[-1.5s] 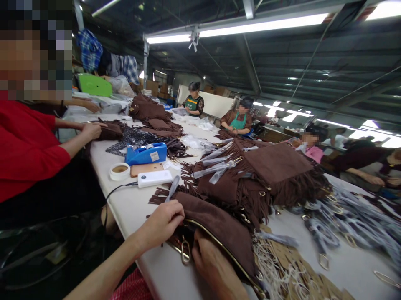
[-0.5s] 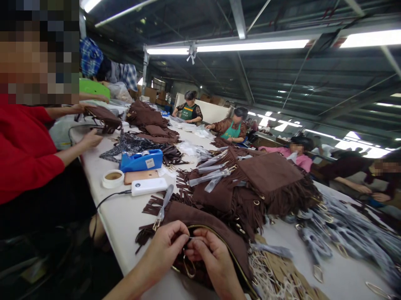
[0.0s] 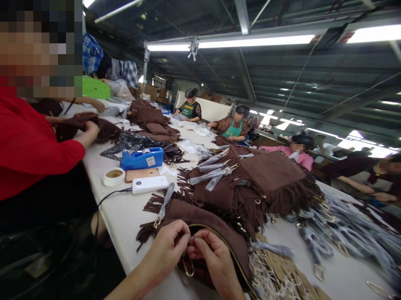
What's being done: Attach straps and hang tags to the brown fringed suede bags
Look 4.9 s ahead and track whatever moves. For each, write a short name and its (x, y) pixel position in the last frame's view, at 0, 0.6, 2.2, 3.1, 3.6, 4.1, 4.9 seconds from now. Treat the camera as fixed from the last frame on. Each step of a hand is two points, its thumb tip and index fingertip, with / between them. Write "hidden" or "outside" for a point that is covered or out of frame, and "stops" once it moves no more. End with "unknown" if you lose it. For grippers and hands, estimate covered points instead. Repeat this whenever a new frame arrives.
brown fringed suede bag: (204, 236) (204, 234) (200, 237) (200, 241) (192, 238) stops
left hand: (188, 235)/(188, 243) (190, 234)/(189, 243) (152, 236)/(165, 229) (173, 254)/(181, 251) outside (239, 282)/(237, 285) (238, 281)/(245, 294)
right hand: (195, 237)/(193, 242) (194, 238)/(192, 242) (199, 246)/(185, 222) outside/(245, 295) outside outside/(247, 270) (281, 292)/(269, 299)

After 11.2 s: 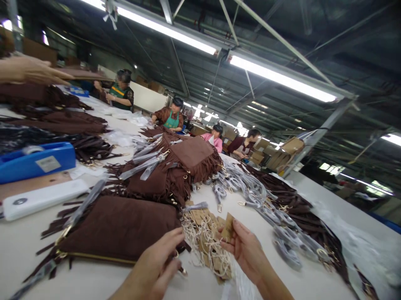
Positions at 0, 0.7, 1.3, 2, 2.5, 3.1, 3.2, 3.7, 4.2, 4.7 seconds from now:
brown fringed suede bag: (119, 229) (119, 229) (107, 227) (113, 217) (111, 214) (111, 214) (110, 214) (114, 214) stops
kraft paper hang tag with white string: (228, 227) (164, 230) (94, 253) hidden hidden hidden hidden hidden hidden hidden
left hand: (175, 261)/(188, 237) (112, 269)/(109, 284) (36, 252)/(48, 258) (51, 248)/(61, 247) (42, 244)/(61, 236) (39, 240)/(58, 233) (37, 240)/(56, 235) (39, 241)/(60, 231) (38, 239)/(61, 229) (35, 245)/(65, 227)

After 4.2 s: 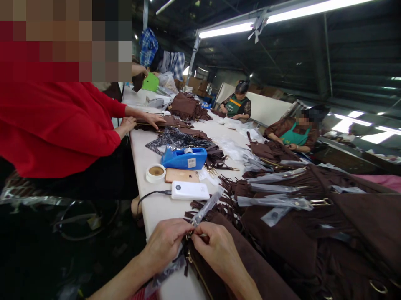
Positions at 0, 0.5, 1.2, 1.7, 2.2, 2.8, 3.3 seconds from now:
brown fringed suede bag: (244, 260) (243, 258) (245, 259) (251, 274) stops
kraft paper hang tag with white string: hidden hidden (207, 244) (192, 274) (193, 259) (187, 257) (195, 242)
left hand: (187, 231)/(199, 234) (185, 235)/(203, 235) (176, 228)/(193, 221) (188, 223)/(201, 218) (192, 230)/(195, 241) (189, 228)/(187, 233) (189, 234)/(194, 233)
right hand: (198, 235)/(196, 245) (195, 236)/(194, 245) (203, 246)/(193, 236) (193, 233)/(188, 237) (196, 226)/(190, 230) (195, 253)/(192, 244) (200, 236)/(192, 238)

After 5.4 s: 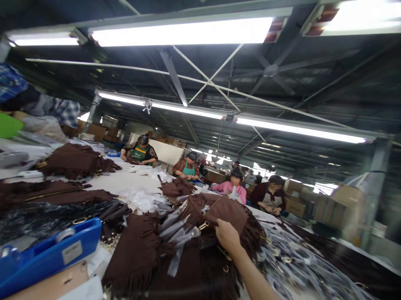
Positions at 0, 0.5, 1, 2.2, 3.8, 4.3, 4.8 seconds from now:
brown fringed suede bag: (227, 218) (241, 255) outside outside outside stops
right hand: (216, 226)/(215, 225) (264, 233)/(247, 221) outside unknown

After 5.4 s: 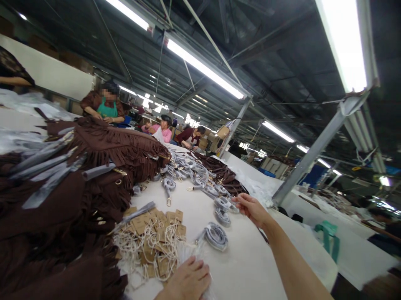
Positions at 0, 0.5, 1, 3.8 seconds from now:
coiled plastic-wrapped strap with gold clasps: (216, 237) (212, 230) (216, 209) (47, 276)
left hand: outside/(210, 281) (207, 290)/(208, 282) (195, 236)/(200, 230) outside/(54, 211)
right hand: (234, 198)/(238, 202) (211, 240)/(215, 242) (209, 204)/(213, 209) (99, 244)/(95, 242)

